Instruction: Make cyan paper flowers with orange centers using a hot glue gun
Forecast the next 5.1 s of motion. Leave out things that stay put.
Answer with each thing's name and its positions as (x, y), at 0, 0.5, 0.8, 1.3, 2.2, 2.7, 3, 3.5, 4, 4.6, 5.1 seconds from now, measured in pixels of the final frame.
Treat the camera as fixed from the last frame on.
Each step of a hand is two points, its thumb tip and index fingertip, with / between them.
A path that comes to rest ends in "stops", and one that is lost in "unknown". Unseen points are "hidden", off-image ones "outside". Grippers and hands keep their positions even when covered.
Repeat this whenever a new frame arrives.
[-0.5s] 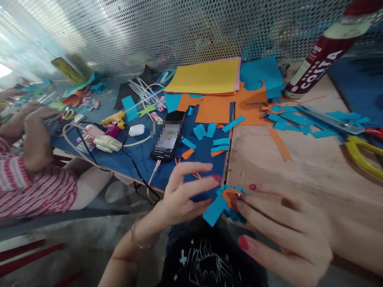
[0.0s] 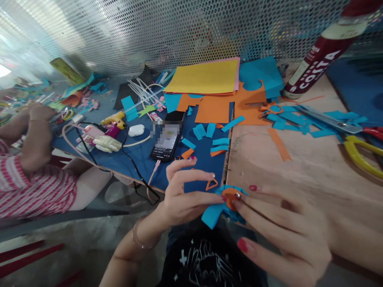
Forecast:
cyan paper flower with orange center: (230, 199) (230, 201) (230, 200) (225, 197) (227, 173) (226, 176) (227, 176) (232, 172) (232, 176) (234, 179) (229, 181)
left hand: (216, 198)/(219, 194) (215, 202)/(220, 201) (216, 198)/(220, 197) (218, 199)/(218, 195) (154, 163)/(158, 154) (145, 120)/(143, 122) (204, 163)/(202, 143) (216, 169)/(217, 171) (216, 171)/(216, 173) (221, 174)/(219, 179) (222, 191)/(217, 183)

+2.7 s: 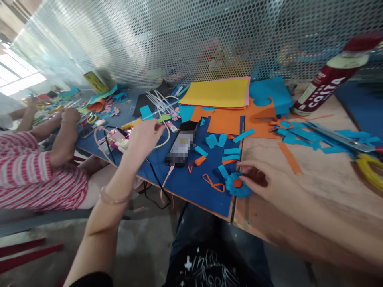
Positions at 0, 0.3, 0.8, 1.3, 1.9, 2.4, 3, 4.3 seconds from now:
cyan paper flower with orange center: (238, 183) (241, 183) (246, 179) (246, 182) (248, 185) (244, 186) (188, 171) (192, 176)
orange paper loop: (220, 188) (220, 188) (220, 188) (220, 188) hidden hidden (219, 186) (213, 165)
orange paper loop: (208, 179) (208, 179) (208, 179) (208, 179) (208, 179) (208, 179) (208, 179) (208, 165)
left hand: (165, 127)/(162, 128) (218, 169)/(216, 151) (231, 174)/(231, 178) (231, 176)/(230, 179) (236, 179)/(233, 184) (237, 195)/(232, 188) (179, 175)/(177, 172) (181, 179)/(180, 176)
right hand: (241, 173)/(237, 166) (246, 172)/(242, 158) (255, 169)/(253, 157) (253, 171)/(253, 160) (241, 182)/(242, 185) (242, 186)/(238, 186) (221, 188)/(220, 179) (217, 184)/(212, 176)

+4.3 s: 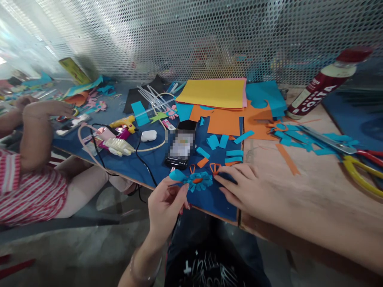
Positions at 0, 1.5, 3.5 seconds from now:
cyan paper flower with orange center: (197, 181) (217, 170) (167, 187)
orange paper loop: (217, 168) hidden (205, 175)
orange paper loop: (212, 168) hidden (199, 175)
left hand: (187, 185)/(184, 182) (213, 170)/(210, 167) (166, 201)/(169, 192)
right hand: (222, 188)/(216, 179) (211, 159)/(205, 154) unknown

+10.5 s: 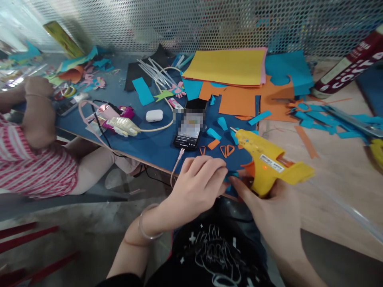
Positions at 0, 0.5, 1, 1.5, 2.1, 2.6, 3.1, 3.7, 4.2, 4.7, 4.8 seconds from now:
cyan paper flower with orange center: (227, 182) (207, 172) stops
yellow hot glue gun: (269, 162) (256, 158) (255, 157) (255, 157) (253, 159) (253, 159) (252, 159) (261, 159) (292, 155) (306, 130) (308, 126)
left hand: (227, 179)/(227, 172) (209, 188)/(207, 169) (208, 185)/(209, 173) (207, 185)/(211, 174) (208, 184)/(211, 174) (207, 184)/(213, 173) (208, 183)/(211, 175) (207, 183)/(211, 176) (205, 158)/(210, 148) (206, 109)/(212, 104) (209, 110)/(217, 104)
right hand: (232, 177)/(241, 174) (229, 170)/(242, 169) (227, 169)/(240, 171) (228, 168)/(240, 168) (229, 170)/(241, 170) (229, 170)/(240, 170) (229, 170)/(239, 169) (237, 169)/(245, 173) (258, 169)/(254, 173) unknown

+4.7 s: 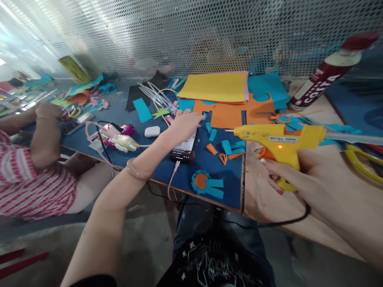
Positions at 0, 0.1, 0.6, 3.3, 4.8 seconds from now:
yellow hot glue gun: (277, 142) (278, 139) (273, 139) hidden (265, 147)
left hand: (198, 125)/(204, 119) (201, 125)/(208, 119) (208, 124)/(209, 122) (208, 132)/(207, 123) (208, 132)/(207, 124)

